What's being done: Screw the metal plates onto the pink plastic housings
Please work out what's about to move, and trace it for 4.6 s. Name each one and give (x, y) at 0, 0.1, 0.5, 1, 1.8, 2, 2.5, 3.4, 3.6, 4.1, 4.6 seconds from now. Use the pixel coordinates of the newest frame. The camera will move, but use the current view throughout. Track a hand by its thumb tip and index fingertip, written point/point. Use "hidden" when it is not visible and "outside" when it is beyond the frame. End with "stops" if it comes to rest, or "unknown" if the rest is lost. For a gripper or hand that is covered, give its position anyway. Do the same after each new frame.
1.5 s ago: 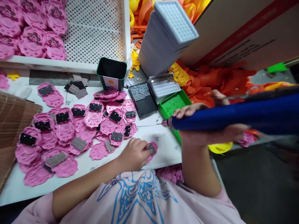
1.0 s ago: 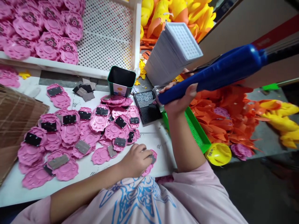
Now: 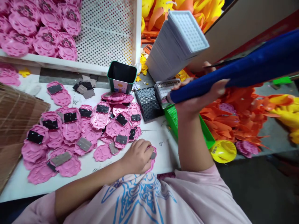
blue electric screwdriver: (231, 75) (230, 93) (226, 165) (221, 164) (219, 166) (220, 167) (219, 169) (240, 122) (227, 78) (213, 70) (212, 68)
right hand: (229, 77)/(205, 67) (250, 89)/(215, 77) (258, 198)/(211, 141) (234, 190)/(204, 141) (235, 190)/(204, 142) (236, 191)/(205, 143) (238, 196)/(204, 145) (250, 135)/(211, 106) (215, 85)/(189, 78) (203, 76)/(183, 69) (199, 75)/(178, 75)

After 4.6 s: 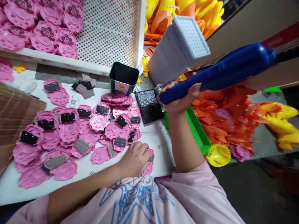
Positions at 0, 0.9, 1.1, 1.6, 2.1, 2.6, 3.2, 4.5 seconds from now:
blue electric screwdriver: (215, 75) (258, 184) (251, 182) (246, 180) (244, 205) (254, 188) (219, 80) (250, 130)
right hand: (202, 81)/(180, 80) (250, 205)/(212, 162) (240, 198)/(212, 163) (235, 194)/(209, 162) (228, 219)/(207, 167) (241, 208)/(211, 154) (204, 85)/(183, 85) (266, 140)/(225, 108)

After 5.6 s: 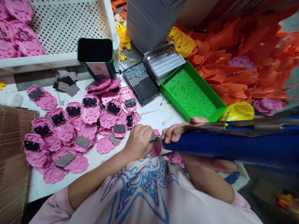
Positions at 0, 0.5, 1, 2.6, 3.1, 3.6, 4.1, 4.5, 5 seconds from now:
blue electric screwdriver: (227, 143) (228, 151) (229, 159) (245, 133) (232, 127) (234, 127) (237, 128) (239, 129) (264, 154)
pink housing with attached metal plate: (155, 142) (155, 143) (156, 142) (99, 118) (97, 114) stops
pink plastic housing: hidden hidden hidden hidden hidden hidden outside hidden (141, 134)
left hand: (152, 139)/(154, 135) (152, 139)/(153, 136) (153, 140)/(153, 136) (92, 112)/(87, 100) (36, 56)/(25, 53) (24, 15)/(6, 1) outside unknown

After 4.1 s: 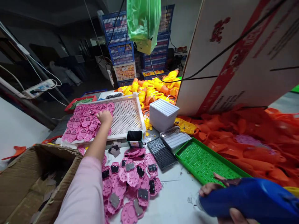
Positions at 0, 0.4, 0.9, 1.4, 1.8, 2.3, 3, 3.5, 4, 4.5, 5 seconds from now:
blue electric screwdriver: (254, 213) (256, 214) outside outside outside outside outside outside outside (253, 193) (187, 129)
pink plastic housing: (99, 115) (131, 112) (170, 212) (170, 214) (170, 216) (170, 216) (170, 216) (175, 216) (179, 218) (180, 219) (181, 221)
gray metal plate: hidden hidden hidden hidden hidden hidden (170, 209) (177, 217) (179, 220) (179, 219) (178, 216)
left hand: (112, 114)/(109, 113) (127, 123)/(125, 126) outside outside (117, 158)/(114, 155) (121, 153)/(118, 150) (167, 214)/(174, 215) outside (181, 223)/(180, 222) (181, 223)/(181, 223) (178, 223)/outside

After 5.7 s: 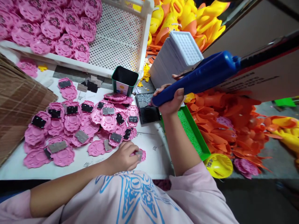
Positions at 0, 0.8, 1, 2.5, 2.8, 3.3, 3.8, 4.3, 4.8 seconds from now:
blue electric screwdriver: (194, 80) (217, 140) (215, 158) (206, 178) (217, 152) (203, 83) (193, 80) (204, 80) (214, 162)
left hand: (137, 157)/(136, 159) (139, 158)/(137, 159) (140, 158)/(139, 159) (140, 159)/(138, 159) (140, 160)/(140, 157) (138, 157)/(142, 157) (137, 155)/(140, 155) (137, 156)/(140, 154) (138, 156)/(142, 153)
right hand: (181, 87)/(169, 85) (229, 156)/(193, 122) (218, 180)/(186, 140) (187, 187)/(166, 146) (218, 171)/(187, 134) (192, 89)/(180, 75) (184, 87)/(174, 77) (197, 86)/(178, 78) (229, 187)/(188, 141)

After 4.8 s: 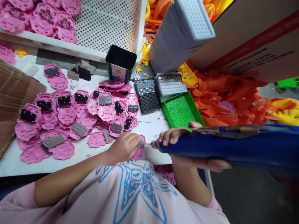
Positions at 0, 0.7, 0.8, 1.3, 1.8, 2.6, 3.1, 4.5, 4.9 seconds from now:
blue electric screwdriver: (224, 146) (215, 153) (214, 156) (209, 160) (210, 161) (208, 56) (203, 59) (225, 170) (225, 170)
right hand: (240, 171)/(195, 126) (228, 180)/(187, 129) (227, 185)/(186, 130) (193, 177)/(181, 134) (189, 161)/(177, 135) (190, 68)/(180, 55) (188, 69)/(175, 59) (237, 202)/(194, 141) (217, 197)/(190, 139)

